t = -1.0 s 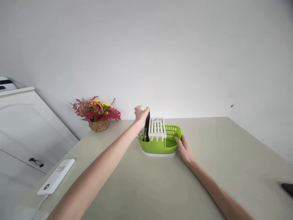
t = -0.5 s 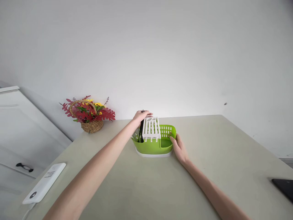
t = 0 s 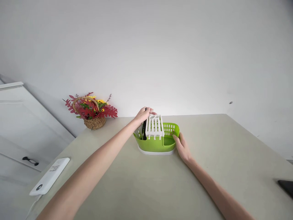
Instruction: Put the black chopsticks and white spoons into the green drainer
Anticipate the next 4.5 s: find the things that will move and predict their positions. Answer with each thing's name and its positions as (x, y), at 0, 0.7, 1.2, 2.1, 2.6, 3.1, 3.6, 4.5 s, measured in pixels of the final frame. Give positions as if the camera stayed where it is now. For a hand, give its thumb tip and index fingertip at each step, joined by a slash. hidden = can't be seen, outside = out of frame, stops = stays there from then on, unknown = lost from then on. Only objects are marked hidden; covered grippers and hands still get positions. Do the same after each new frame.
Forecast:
bunch of white spoons: (139, 132) (139, 132) (139, 132) (139, 132) (139, 132) (139, 132) (139, 132) (142, 126)
black chopsticks: (144, 125) (123, 107) (94, 154) (92, 176) (92, 165) (90, 166) (93, 161) (93, 161)
left hand: (151, 107)/(152, 111) (105, 91)/(106, 86) (108, 129)/(109, 128) (113, 141)/(112, 139) (113, 142)/(113, 139) (113, 142)/(113, 139) (129, 128)/(127, 121) (145, 125)/(145, 124)

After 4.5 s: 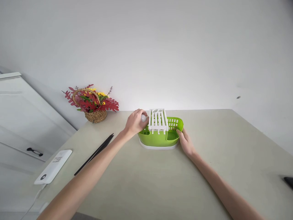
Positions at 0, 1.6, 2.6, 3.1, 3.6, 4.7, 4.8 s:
green drainer: (159, 133) (159, 133) (159, 133) (159, 133) (159, 133) (157, 142) (157, 142)
bunch of white spoons: (143, 119) (143, 125) (123, 114) (111, 142) (110, 157) (114, 153) (110, 158)
left hand: (147, 119)/(147, 117) (145, 122)/(144, 126) (115, 103)/(118, 107) (115, 131)/(113, 135) (117, 144)/(112, 147) (110, 153)/(113, 150) (116, 170)/(119, 169)
right hand: (178, 130)/(174, 131) (178, 130)/(174, 133) (178, 130)/(173, 131) (178, 131)/(173, 130) (177, 132)/(173, 130) (168, 149)/(177, 131) (167, 150)/(176, 132)

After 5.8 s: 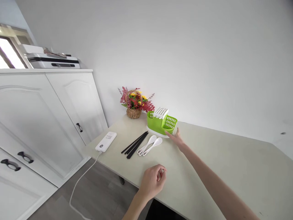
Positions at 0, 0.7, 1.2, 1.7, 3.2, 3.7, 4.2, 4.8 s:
left hand: (166, 172)/(168, 175) (166, 171)/(167, 174) (166, 171)/(167, 173) (147, 158)/(147, 156) (128, 151)/(127, 150) unknown
right hand: (168, 134)/(178, 128) (212, 198)/(214, 178) (210, 195)/(212, 178) (211, 195)/(211, 178) stops

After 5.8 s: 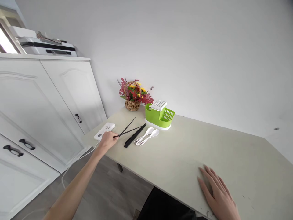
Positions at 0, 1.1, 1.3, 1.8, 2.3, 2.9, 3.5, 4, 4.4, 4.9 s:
black chopsticks: (125, 131) (190, 157) (185, 155) (185, 154) (186, 155) (179, 154) (177, 159) stops
left hand: (117, 138)/(119, 140) (176, 176)/(177, 178) (175, 173)/(177, 176) (177, 176)/(178, 179) (180, 181)/(179, 187) (175, 175)/(172, 180) (163, 163)/(162, 169) (158, 162)/(159, 169) (130, 143)/(131, 147) (128, 139)/(125, 138)

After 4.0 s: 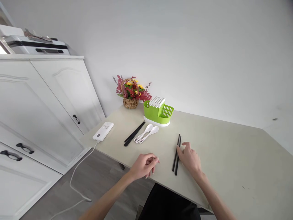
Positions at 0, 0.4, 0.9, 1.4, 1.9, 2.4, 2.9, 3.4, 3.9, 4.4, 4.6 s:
black chopsticks: hidden hidden hidden (132, 132) (130, 129) (129, 123) (148, 121) (173, 138) (173, 144) stops
left hand: (159, 159)/(159, 166) (129, 142)/(131, 145) (127, 138)/(124, 137) (126, 137)/(124, 137) (122, 136)/(122, 138) (126, 131)/(123, 133) (149, 139)/(149, 141) (168, 155)/(167, 159) (170, 158)/(169, 160) stops
right hand: (179, 147)/(182, 146) (192, 160)/(192, 161) (192, 161)/(191, 162) (191, 162)/(190, 162) (190, 162)/(189, 163) (190, 163)/(188, 162) (189, 162)/(186, 161) (173, 135)/(170, 133) (173, 141)/(172, 146) stops

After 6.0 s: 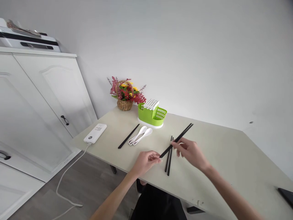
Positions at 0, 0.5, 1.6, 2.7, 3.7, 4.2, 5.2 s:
black chopsticks: (129, 136) (129, 136) (129, 136) (127, 133) (163, 139) (187, 162) (179, 162)
black chopsticks: (176, 141) (190, 160) (177, 158) (177, 155) stops
left hand: (162, 160)/(161, 158) (159, 156)/(160, 160) (160, 157)/(160, 160) (117, 145)/(119, 143) (153, 156)/(151, 165) (149, 154)/(148, 149) (141, 139)/(138, 139)
right hand: (172, 142)/(175, 148) (188, 157)/(196, 164) (173, 155)/(182, 160) (182, 153)/(181, 158) (178, 156)/(172, 158) (180, 156)/(188, 170) (184, 160)/(183, 168)

